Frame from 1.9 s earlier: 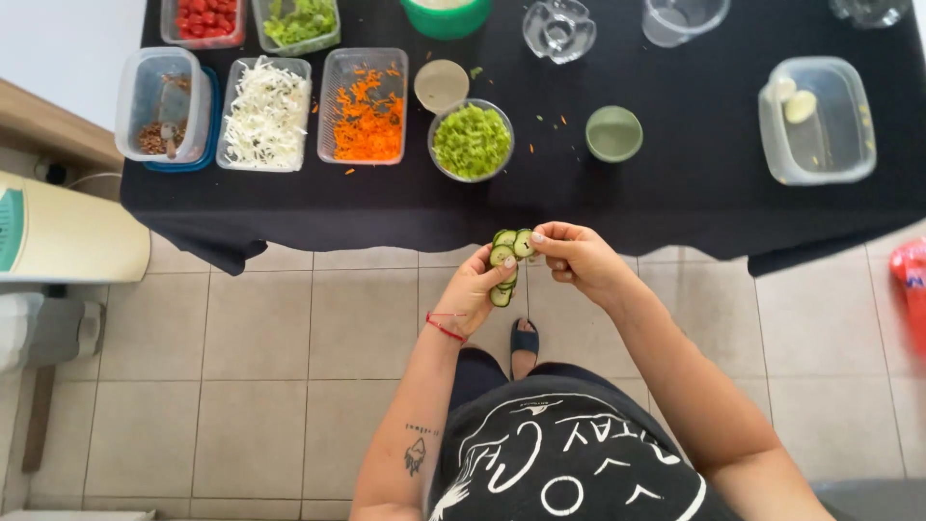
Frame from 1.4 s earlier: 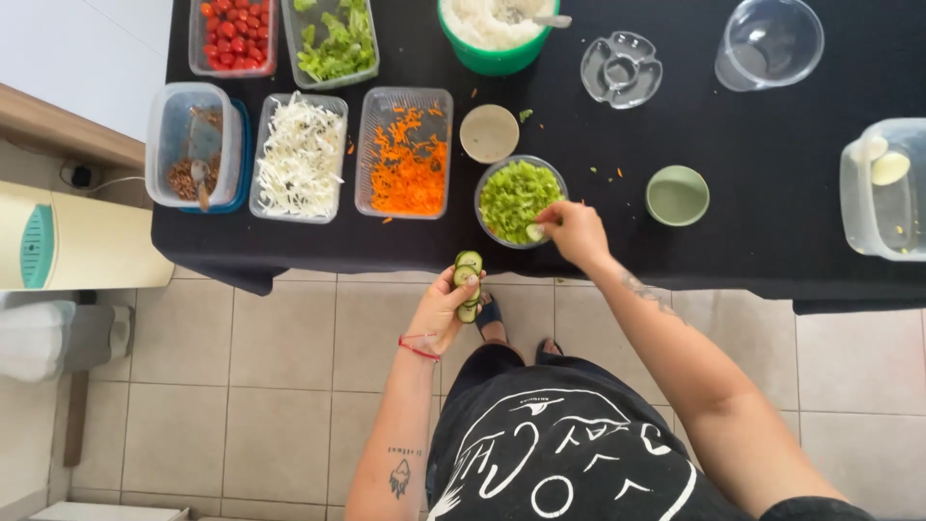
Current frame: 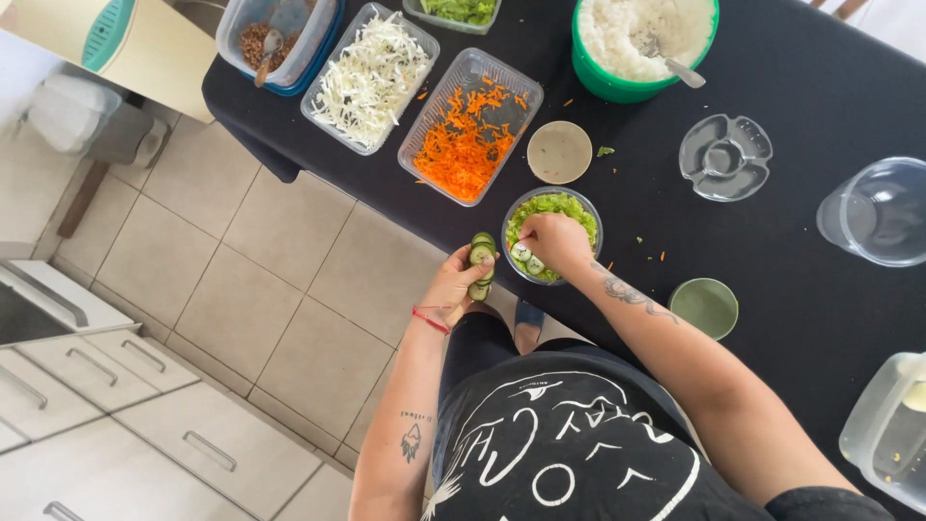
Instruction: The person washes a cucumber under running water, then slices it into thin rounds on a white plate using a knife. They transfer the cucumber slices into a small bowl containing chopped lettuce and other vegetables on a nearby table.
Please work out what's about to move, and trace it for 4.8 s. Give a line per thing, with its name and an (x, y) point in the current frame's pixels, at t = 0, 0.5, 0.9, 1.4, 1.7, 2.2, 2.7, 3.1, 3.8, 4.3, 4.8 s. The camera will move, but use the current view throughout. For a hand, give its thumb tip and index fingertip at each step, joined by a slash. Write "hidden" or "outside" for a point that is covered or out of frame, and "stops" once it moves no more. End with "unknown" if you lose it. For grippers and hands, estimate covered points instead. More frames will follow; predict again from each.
stack of cucumber slices: (482, 265) (512, 260) (521, 258) (517, 257) (488, 264) (492, 266) (509, 252) (511, 252) (484, 262) (507, 249) (500, 240)
left hand: (498, 260)/(489, 246) (528, 258)/(519, 240) (537, 258)/(529, 239) (532, 254)/(522, 235) (503, 260)/(493, 242) (507, 260)/(494, 241) (525, 248)/(513, 217) (524, 247)/(518, 217) (497, 252)/(489, 227) (520, 242)/(511, 219) (511, 230)/(503, 214)
right hand: (522, 243)/(523, 238) (525, 234)/(525, 227) (535, 235)/(535, 231) (539, 231)/(533, 223) (542, 225)/(542, 217) (519, 217)/(520, 216) (527, 230)/(527, 221) (531, 235)/(533, 222) (531, 211)/(531, 205) (531, 224)/(530, 219) (549, 198)/(549, 194)

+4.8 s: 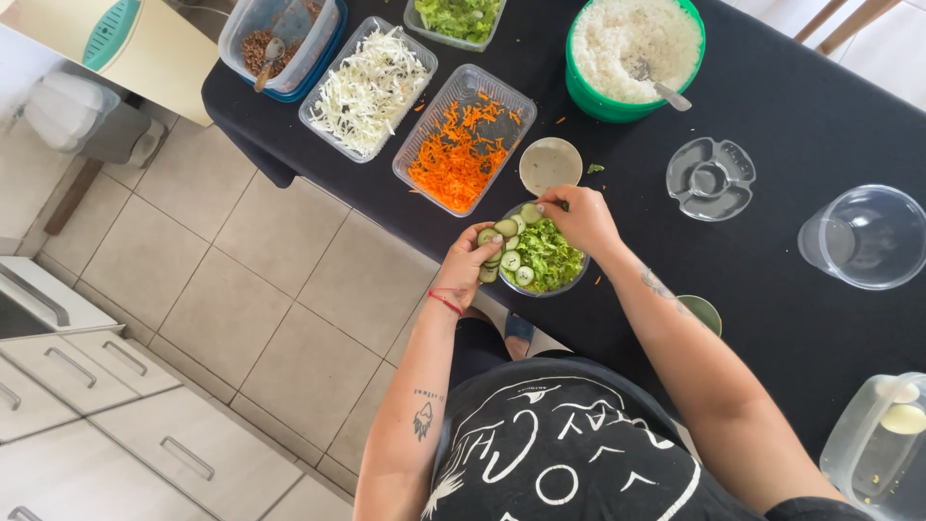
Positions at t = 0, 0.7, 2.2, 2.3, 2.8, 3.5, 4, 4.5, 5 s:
stack of cucumber slices: (491, 249) (476, 259) (499, 257) (500, 258) (530, 254) (520, 252) (536, 246) (525, 250) (536, 242)
left hand: (501, 239)/(495, 223) (485, 251)/(478, 237) (506, 242)/(506, 233) (508, 241)/(508, 234) (551, 259)/(542, 242) (531, 255)/(526, 226) (546, 246)/(535, 228) (531, 241)/(522, 231) (547, 242)/(534, 231)
right hand: (540, 209)/(539, 205) (525, 231)/(528, 225) (569, 213)/(567, 208) (563, 217)/(564, 213) (542, 248)/(546, 240) (569, 220)/(576, 217) (562, 234)/(563, 231) (581, 242)/(585, 239) (560, 240)/(558, 237)

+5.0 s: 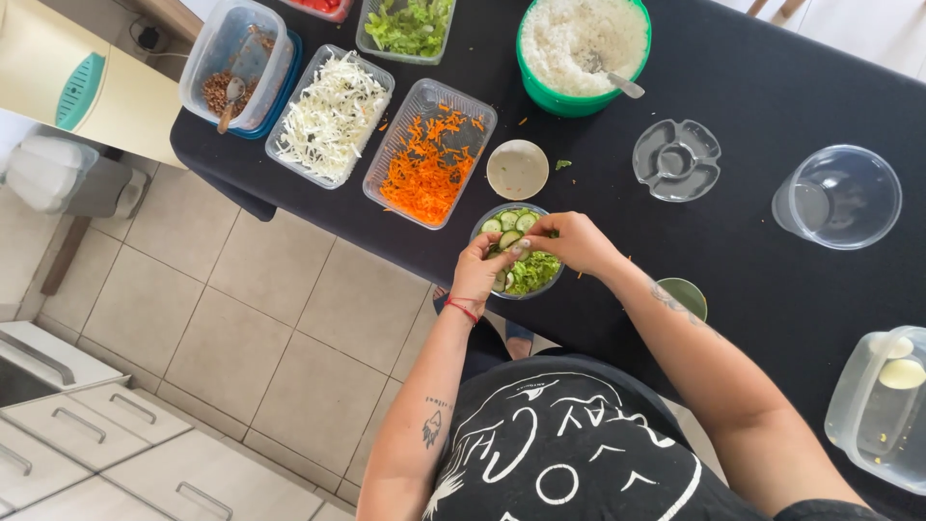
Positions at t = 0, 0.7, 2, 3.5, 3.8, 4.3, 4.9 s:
stack of cucumber slices: (508, 247) (498, 258) (489, 251) (462, 260) (471, 256) (471, 251) (456, 251)
left hand: (521, 245)/(507, 236) (502, 248)/(500, 246) (485, 238)/(484, 228) (469, 265)/(459, 244) (485, 257)/(472, 240) (480, 252)/(470, 237) (464, 255)/(450, 238)
right hand: (528, 244)/(527, 240) (551, 253)/(557, 246) (521, 264)/(530, 258) (507, 258)/(513, 252) (490, 250)/(490, 242) (496, 242)/(498, 238) (503, 239)/(507, 236)

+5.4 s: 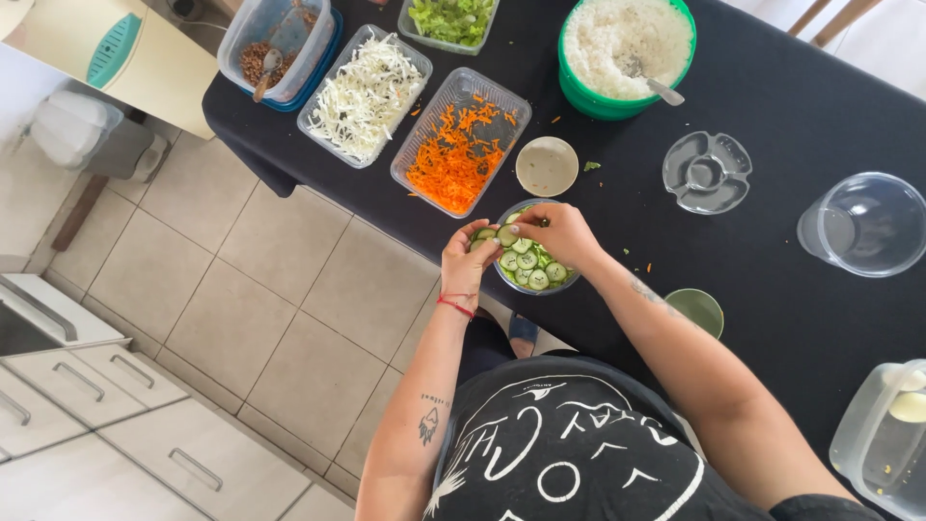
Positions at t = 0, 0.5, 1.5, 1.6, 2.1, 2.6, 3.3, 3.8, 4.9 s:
stack of cucumber slices: (489, 239) (484, 238) (504, 239) (512, 239) (513, 244) (511, 251) (537, 258) (570, 250) (526, 241)
left hand: (499, 243)/(488, 222) (483, 243)/(481, 225) (510, 236)/(501, 235) (518, 239)/(507, 235) (510, 245)/(511, 230) (511, 245)/(516, 231) (543, 266)/(534, 250) (578, 262)/(579, 229) (509, 232)/(502, 222)
right hand: (513, 228)/(514, 224) (537, 227)/(543, 226) (558, 222)/(560, 220) (544, 216)/(549, 219) (567, 242)/(570, 240) (557, 248)/(562, 244) (630, 227)/(614, 226) (583, 246)/(580, 234) (559, 234)/(561, 226)

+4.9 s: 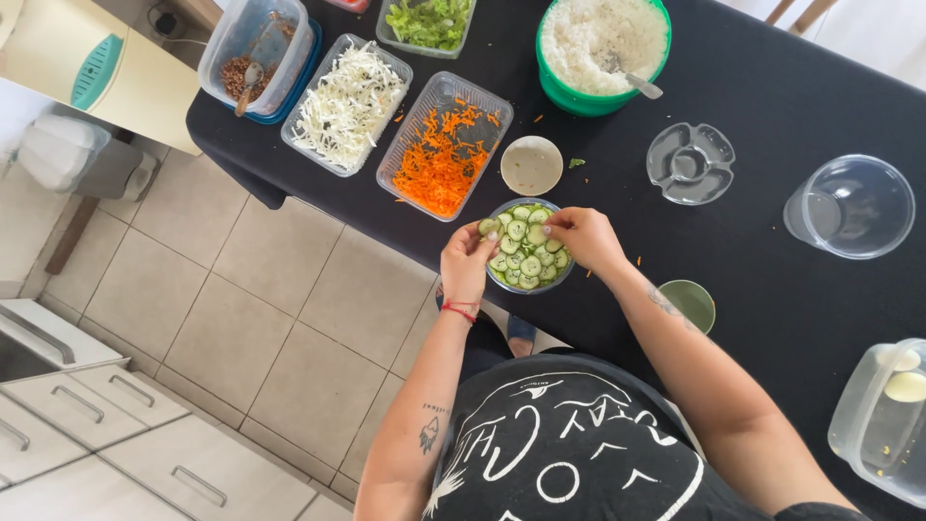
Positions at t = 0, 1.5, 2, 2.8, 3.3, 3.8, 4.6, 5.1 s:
single cucumber slice: hidden hidden hidden (548, 272) (603, 229) (591, 224) outside outside
left hand: (496, 233)/(488, 223) (507, 250)/(500, 236) (525, 249)/(517, 238) (471, 253)/(469, 245) (484, 265)/(478, 247) (377, 379)/(366, 364) outside outside
right hand: (546, 232)/(548, 224) (539, 242)/(538, 234) (537, 246)/(536, 227) (550, 274)/(548, 270) (610, 229)/(607, 223) (598, 226)/(594, 213) outside outside

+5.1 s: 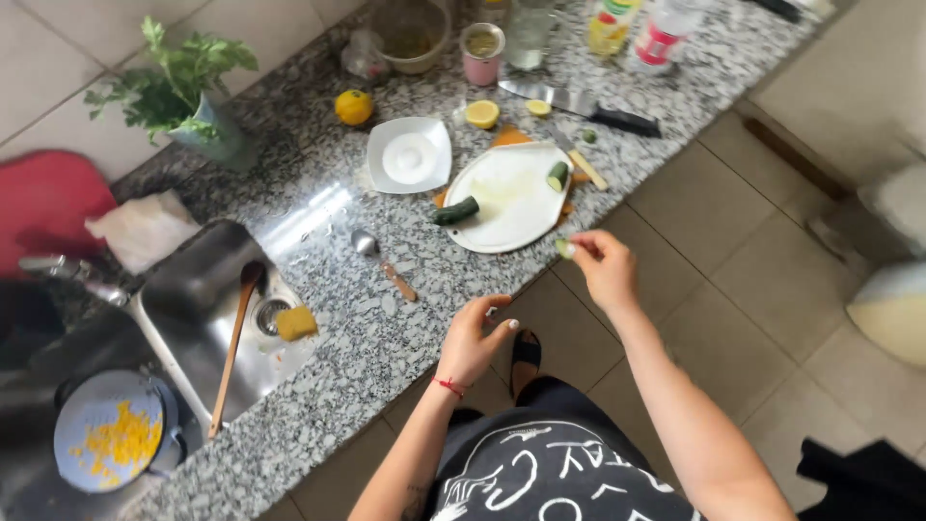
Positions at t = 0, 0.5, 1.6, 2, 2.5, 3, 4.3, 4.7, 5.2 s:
single cucumber slice: (564, 247) (530, 173) (530, 173) (530, 173) (530, 173) (530, 173) (530, 173) (530, 173) hidden
white paper towel sheet: hidden hidden hidden hidden hidden outside (733, 152) (759, 410) hidden
left hand: (516, 324)/(509, 300) (414, 223)/(461, 198) (518, 273)/(538, 246) (618, 56)/(613, 8) outside outside (770, 134)/(767, 120) (776, 516)/(758, 461) (523, 390)/(476, 416)
right hand: (570, 249)/(571, 240) (459, 299)/(437, 261) (659, 346)/(681, 316) (826, 192)/(832, 174) outside outside (824, 152)/(700, 178) (759, 347)/(718, 396) (425, 222)/(420, 218)

